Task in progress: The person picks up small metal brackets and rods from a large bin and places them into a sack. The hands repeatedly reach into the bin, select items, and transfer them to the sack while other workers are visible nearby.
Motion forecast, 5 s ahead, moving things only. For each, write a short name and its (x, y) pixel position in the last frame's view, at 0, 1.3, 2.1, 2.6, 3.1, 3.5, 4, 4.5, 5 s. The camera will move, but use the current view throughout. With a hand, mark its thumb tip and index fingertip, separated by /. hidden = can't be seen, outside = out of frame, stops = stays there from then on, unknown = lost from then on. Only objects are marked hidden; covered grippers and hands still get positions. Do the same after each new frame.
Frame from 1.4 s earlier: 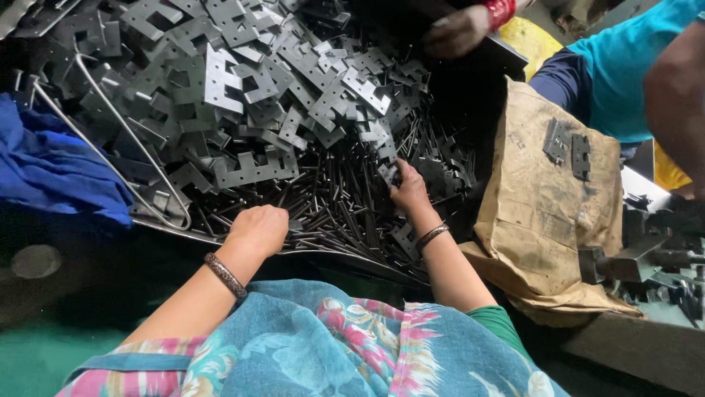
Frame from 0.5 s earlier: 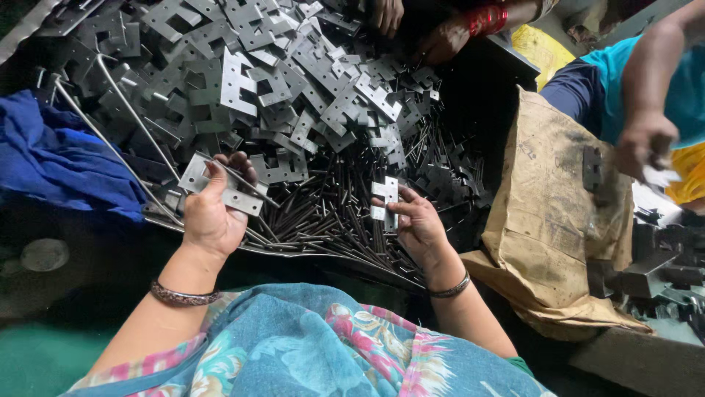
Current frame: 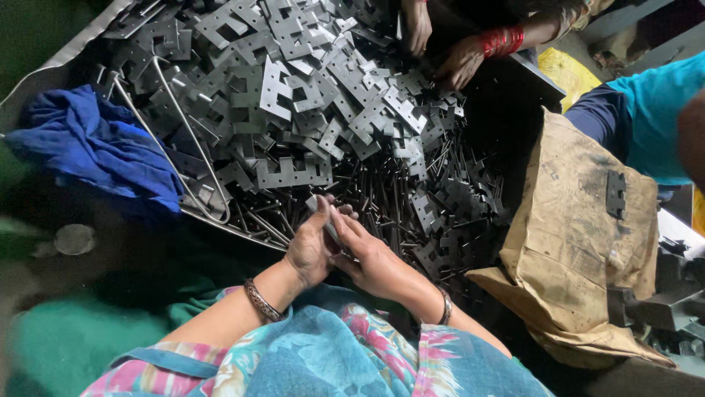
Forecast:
large notched metal hinge plate: (326, 218) (563, 250) hidden hidden hidden hidden hidden hidden hidden
small notched metal hinge plate: (334, 228) (567, 252) hidden hidden hidden hidden hidden hidden hidden
large notched metal hinge plate: hidden (275, 183) (337, 230) (277, 180) (336, 218) (434, 200) (608, 254) (624, 270) hidden
small notched metal hinge plate: hidden (417, 255) (426, 238) (431, 230) (342, 222) (432, 207) (610, 258) (627, 273) hidden
large notched metal hinge plate: hidden hidden hidden hidden hidden hidden (294, 166) (295, 171) (292, 182)
left hand: (323, 203)/(338, 200) (263, 162)/(259, 146) (323, 226)/(322, 228) (292, 171)/(296, 172) (322, 196)/(344, 196) (326, 223)/(316, 190) (275, 181)/(274, 171) (287, 180)/(283, 167) (294, 181)/(296, 175)
right hand: (346, 249)/(341, 204) (417, 269)/(425, 247) (435, 236)/(438, 218) (437, 225)/(428, 205) (353, 242)/(354, 197) (449, 225)/(449, 197) (595, 274)/(621, 246) (443, 288)/(438, 275) (519, 220)/(510, 192)

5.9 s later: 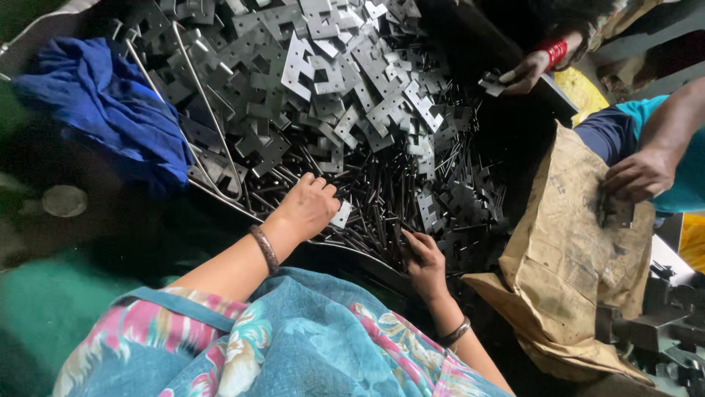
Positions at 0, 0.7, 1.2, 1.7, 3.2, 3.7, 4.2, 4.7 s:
large notched metal hinge plate: (339, 213) (351, 228) (541, 222) (608, 265) (594, 253) (594, 253) hidden hidden
small notched metal hinge plate: (403, 245) (357, 235) (537, 227) (609, 271) (597, 260) (597, 260) hidden hidden
large notched metal hinge plate: hidden hidden (287, 160) (350, 171) (338, 208) (391, 211) (578, 217) (600, 281)
small notched metal hinge plate: hidden hidden hidden hidden (442, 207) (400, 214) (584, 221) (605, 285)
large notched metal hinge plate: hidden hidden hidden hidden hidden hidden (280, 149) (316, 171)
left hand: (327, 208)/(325, 209) (337, 194)/(349, 202) (285, 143)/(283, 100) (341, 175)/(346, 167) (350, 195)/(358, 188) (376, 206)/(364, 181) (267, 153)/(272, 136) (311, 156)/(315, 149)
right hand: (407, 250)/(407, 232) (350, 246)/(358, 206) (522, 240)/(533, 224) (551, 245)/(570, 237) (442, 210)/(445, 190) (406, 223)/(403, 191) (566, 233)/(593, 213) (537, 241)/(555, 226)

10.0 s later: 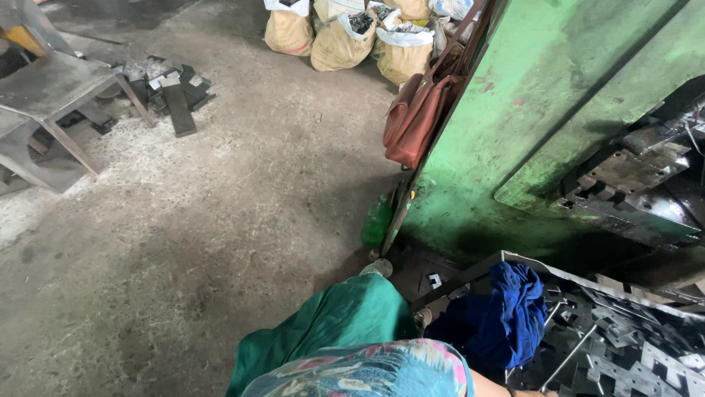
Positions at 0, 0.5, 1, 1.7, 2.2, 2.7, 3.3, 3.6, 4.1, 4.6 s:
U-shaped bent metal rod: (556, 353) (556, 353) (556, 353) (556, 353) (556, 353) (556, 353) (556, 353) (556, 353) (562, 305) (650, 307)
left hand: outside (521, 323)/(546, 320) outside (549, 396)/outside (536, 396)/outside outside outside outside outside outside

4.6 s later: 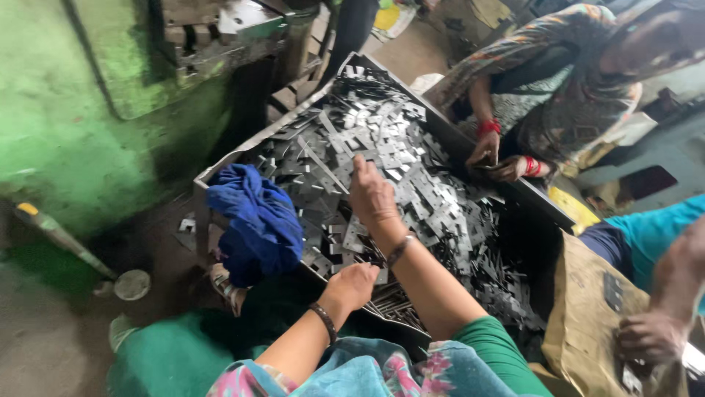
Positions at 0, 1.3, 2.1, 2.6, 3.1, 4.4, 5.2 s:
U-shaped bent metal rod: (336, 171) (450, 246) (439, 219) (445, 156) (375, 188) (289, 219) (360, 153)
large notched metal hinge plate: hidden (363, 266) (340, 253) (333, 251) (314, 240) hidden (325, 247)
left hand: (365, 280)/(369, 279) (354, 273)/(362, 260) (341, 255)/(345, 241) (344, 250)/(340, 236) (328, 238)/(321, 214) (312, 238)/(300, 215) (331, 243)/(320, 209)
right hand: (359, 177)/(358, 160) (417, 280)/(411, 259) (420, 221)/(426, 208) (441, 148)/(440, 153) (347, 186)/(356, 183) (268, 236)/(257, 219) (328, 154)/(338, 136)

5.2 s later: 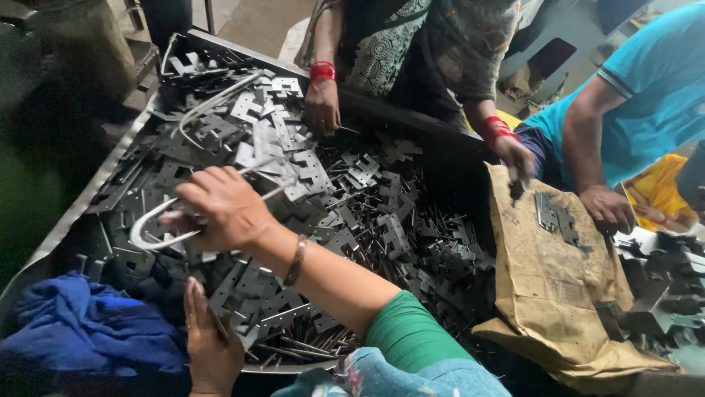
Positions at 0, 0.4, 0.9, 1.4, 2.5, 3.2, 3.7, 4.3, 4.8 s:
U-shaped bent metal rod: (215, 204) (206, 187) (268, 233) (176, 222) (373, 278) (342, 252) (383, 293) (436, 277) (451, 247)
large notched metal hinge plate: (218, 322) (210, 319) (212, 303) (219, 294) (234, 290) (241, 289) (252, 283) (235, 267) (234, 275)
left hand: (226, 313)/(195, 282) (220, 313)/(192, 280) (216, 300)/(204, 273) (221, 297)/(209, 272) (233, 300)/(227, 272) (239, 303)/(232, 274) (251, 297)/(244, 269) (234, 271)/(234, 254) (238, 275)/(242, 265)
right hand: (176, 217)/(180, 191) (163, 216)/(165, 195) (249, 235)/(261, 226) (136, 260)/(128, 230) (351, 278)/(340, 263) (343, 250)/(328, 238) (361, 293)/(352, 278) (421, 267)/(417, 250) (438, 245)/(430, 235)

